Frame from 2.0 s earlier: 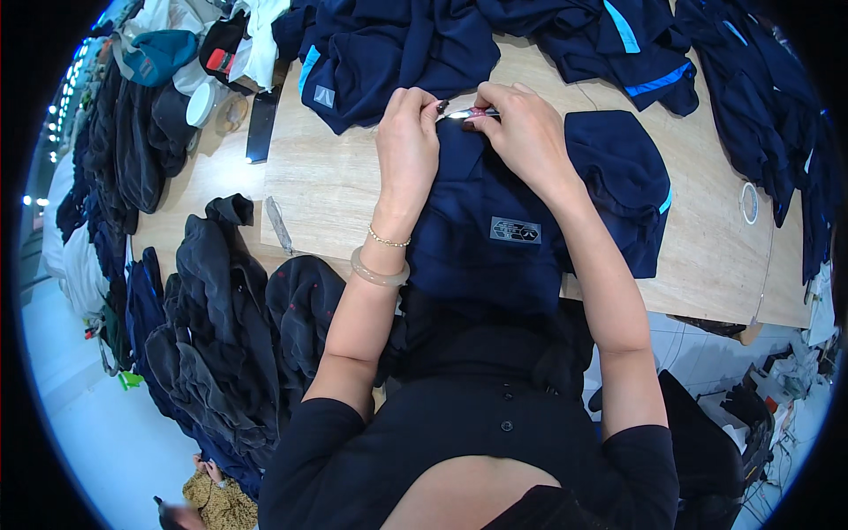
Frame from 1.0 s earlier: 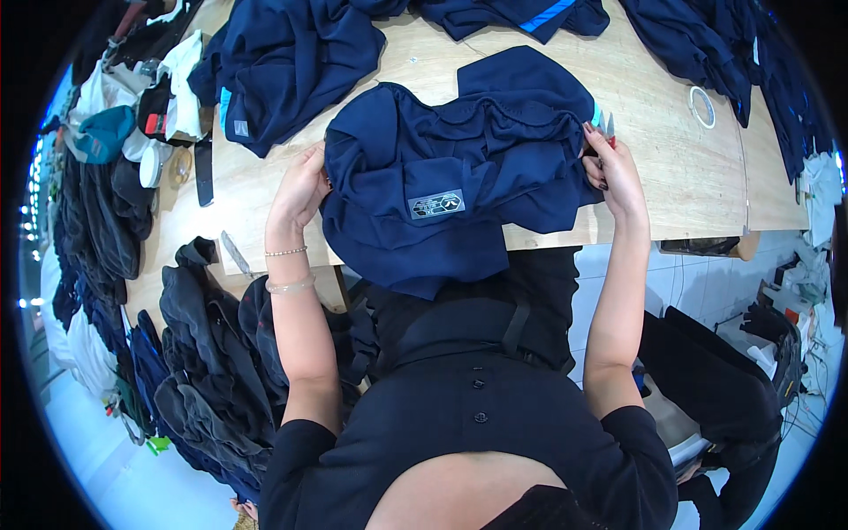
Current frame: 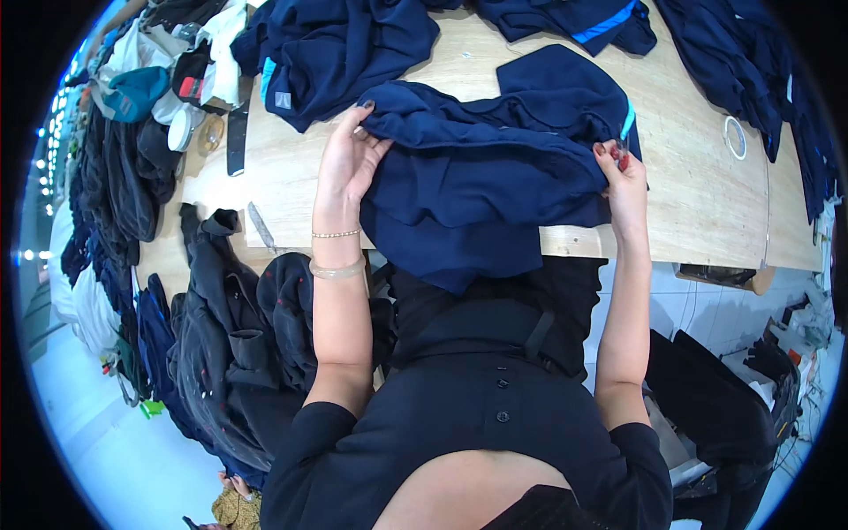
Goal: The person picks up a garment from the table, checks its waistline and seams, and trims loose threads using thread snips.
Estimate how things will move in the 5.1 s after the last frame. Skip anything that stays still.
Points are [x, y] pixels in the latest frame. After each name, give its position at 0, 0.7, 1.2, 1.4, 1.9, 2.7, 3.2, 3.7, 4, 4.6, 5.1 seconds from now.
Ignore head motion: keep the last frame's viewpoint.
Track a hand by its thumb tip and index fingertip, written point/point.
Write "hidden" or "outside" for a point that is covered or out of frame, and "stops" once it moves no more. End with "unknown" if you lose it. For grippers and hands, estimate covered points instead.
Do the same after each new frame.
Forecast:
navy shorts with light blue stripes: [488, 172] [484, 167] [480, 168] [477, 170] [500, 163] [508, 163] [518, 167] [520, 175] [496, 140] [497, 164] [490, 149]
red-handled thread snips: [619, 155] [609, 153] [517, 80] [444, 84] [692, 123] [632, 139] [634, 148] [621, 150] [607, 145] [623, 141] [694, 106]
left hand: [360, 105]/[375, 104] [378, 123]/[377, 98] [368, 147]/[375, 127] [367, 153]/[377, 137] [361, 141]/[371, 135] [473, 60]/[483, 71] [533, 125]/[536, 130] [537, 138]/[532, 146] [539, 185]/[542, 183] [391, 150]/[399, 147] [307, 100]/[305, 82]
right hand: [596, 146]/[592, 153] [579, 150]/[576, 146] [478, 80]/[472, 85] [425, 95]/[430, 83] [669, 111]/[671, 100] [611, 132]/[599, 131] [613, 136]/[603, 139] [601, 143]/[589, 149] [603, 137]/[585, 140] [612, 141]/[605, 139] [678, 125]/[689, 125]

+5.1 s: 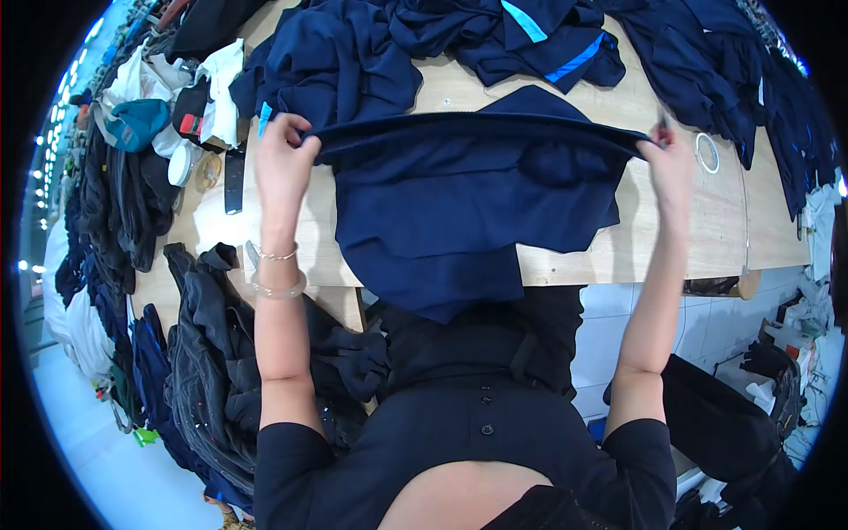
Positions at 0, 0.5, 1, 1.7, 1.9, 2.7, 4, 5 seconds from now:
navy shorts with light blue stripes: [470, 192] [482, 207] [476, 216] [485, 197] [483, 203] [474, 227] [475, 235] [467, 193]
red-handled thread snips: [662, 131] [642, 228] [622, 244] [612, 254] [628, 277] [533, 180] [517, 186] [564, 220]
left hand: [303, 148]/[301, 131] [341, 215]/[328, 192] [371, 232]/[346, 211] [444, 199]/[453, 199] [454, 193]/[461, 191] [440, 170]/[461, 167] [455, 172]/[469, 187] [542, 232]/[538, 219]
right hand: [648, 152]/[658, 150] [642, 225]/[647, 224] [617, 240]/[624, 238] [597, 245]/[591, 231] [605, 276]/[598, 263] [532, 198]/[543, 167] [523, 194]/[537, 178] [549, 215]/[518, 182]

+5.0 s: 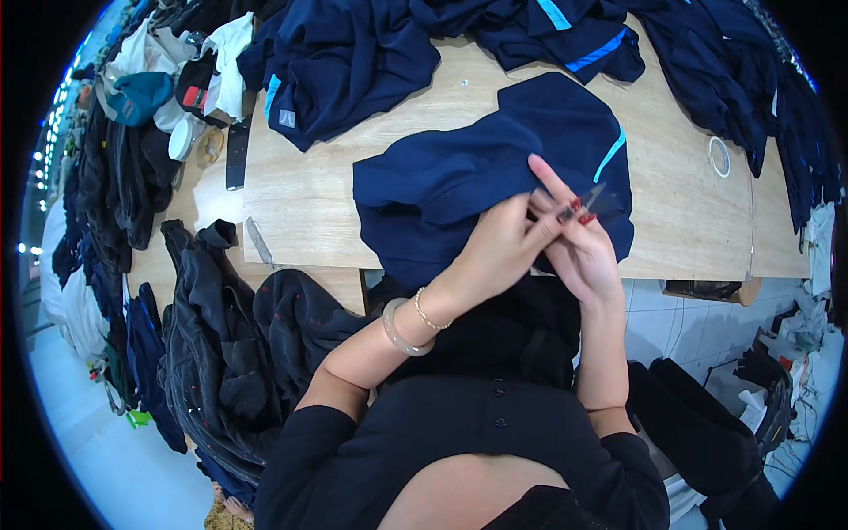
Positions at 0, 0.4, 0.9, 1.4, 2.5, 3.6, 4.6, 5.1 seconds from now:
navy shorts with light blue stripes: [484, 175] [484, 183] [455, 174] [471, 160] [510, 165] [511, 175] [526, 198] [533, 203]
red-handled thread snips: [582, 209] [624, 164] [515, 38] [642, 188] [718, 184] [658, 166] [638, 160] [582, 181]
left hand: [560, 219]/[554, 207] [394, 208]/[396, 197] [324, 224]/[316, 199] [340, 220]/[336, 193] [212, 190]/[221, 184] [514, 214]/[523, 187] [535, 169]/[535, 171] [539, 169]/[541, 170]
right hand: [568, 203]/[536, 167] [598, 153]/[581, 141] [482, 47]/[491, 56] [623, 187]/[624, 198] [697, 166]/[701, 161] [636, 155]/[634, 153] [637, 164]/[640, 164] [580, 188]/[593, 180]

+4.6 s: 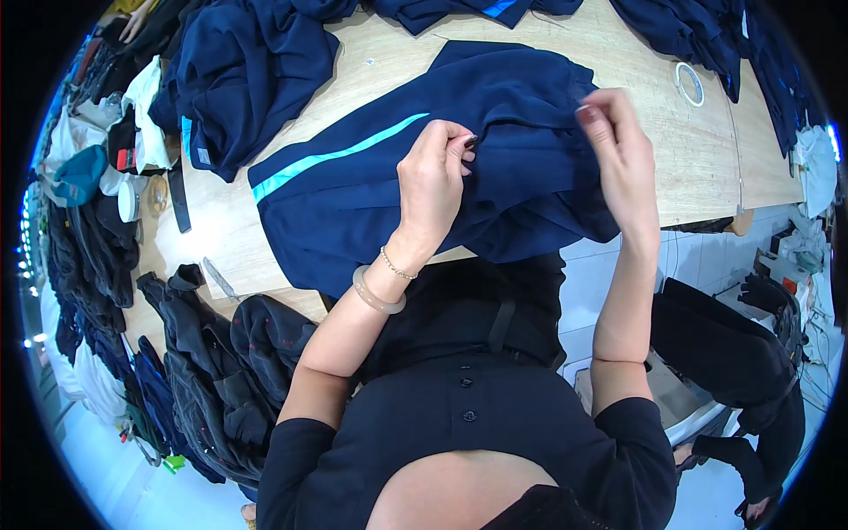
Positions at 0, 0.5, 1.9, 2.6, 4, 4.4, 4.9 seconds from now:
navy shorts with light blue stripes: [464, 170] [471, 175] [456, 155] [475, 170] [482, 168] stops
red-handled thread snips: [587, 103] [521, 141] [615, 130] [576, 130] [535, 156] [545, 144] [531, 169]
left hand: [465, 137]/[466, 139] [469, 136]/[470, 138] [496, 192]/[495, 175] [480, 158]/[478, 158] [477, 181]/[472, 171] [500, 187]/[487, 162] [499, 177]/[491, 163]
right hand: [585, 110]/[592, 107] [520, 150]/[534, 138] [632, 121]/[610, 120] [571, 137]/[585, 124] [514, 160]/[519, 166] [513, 160]/[522, 180] [524, 171]/[520, 154]

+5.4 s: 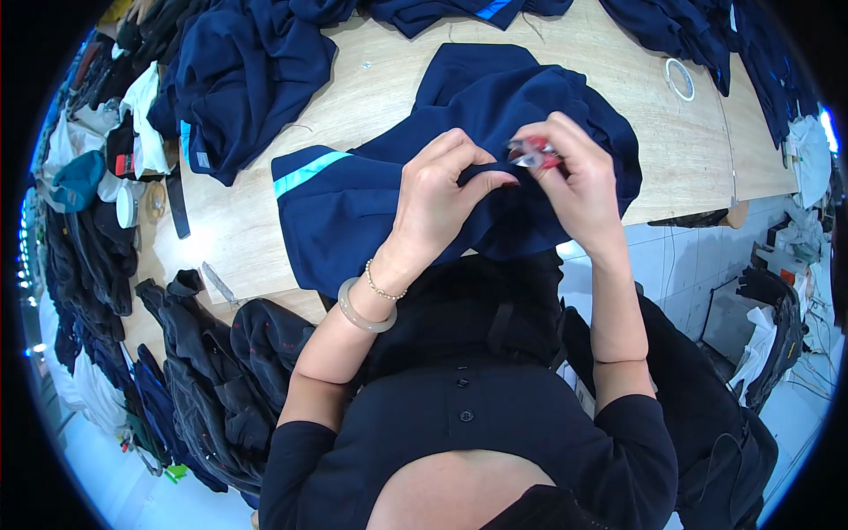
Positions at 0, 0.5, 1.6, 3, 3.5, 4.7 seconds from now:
navy shorts with light blue stripes: [484, 166] [483, 165] [486, 155] [444, 161] [431, 169] [508, 149]
red-handled thread snips: [533, 154] [575, 146] [635, 112] [641, 116] [657, 117] [662, 110]
left hand: [498, 177]/[487, 164] [498, 176]/[486, 162] [497, 190]/[505, 174] [262, 199]/[269, 194] [223, 195]/[284, 158] [382, 160]/[368, 153]
right hand: [531, 158]/[529, 141] [539, 142]/[537, 130] [628, 115]/[619, 109] [631, 113]/[632, 120] [628, 108]/[624, 91] [633, 100]/[638, 109]

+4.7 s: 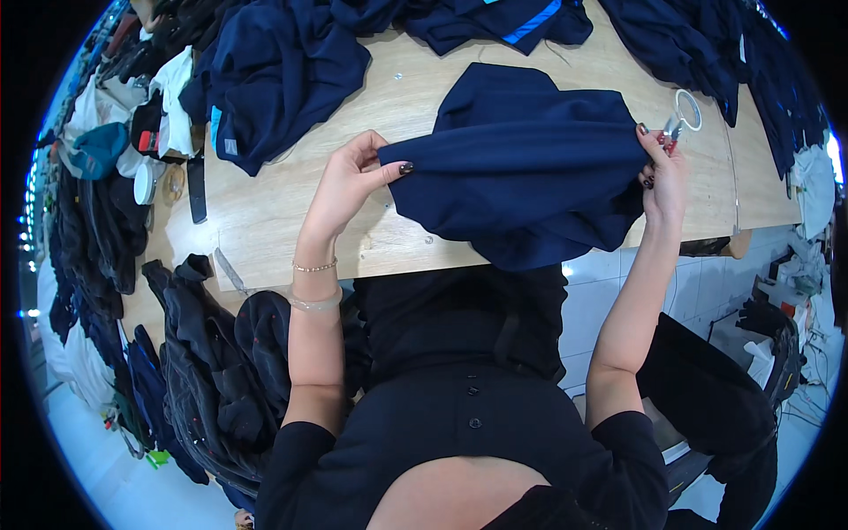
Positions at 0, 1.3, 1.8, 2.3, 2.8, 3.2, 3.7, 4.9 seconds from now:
navy shorts with light blue stripes: [523, 166] [545, 168] [532, 179] [509, 167] [511, 179] stops
red-handled thread snips: [668, 136] [608, 85] [515, 77] [582, 116] [534, 159] stops
left hand: [406, 166]/[393, 159] [511, 145]/[525, 171] [458, 177]/[487, 184] [433, 152]/[458, 156] [437, 147]/[460, 152] [435, 148]/[459, 155] [436, 146]/[462, 152] [440, 141]/[452, 133]
right hand: [641, 127]/[645, 135] [573, 93]/[568, 86] [480, 98]/[476, 93] [573, 130]/[557, 126] [531, 172]/[537, 153] [534, 166]/[534, 153] [532, 170]/[533, 154] [536, 163]/[537, 151]

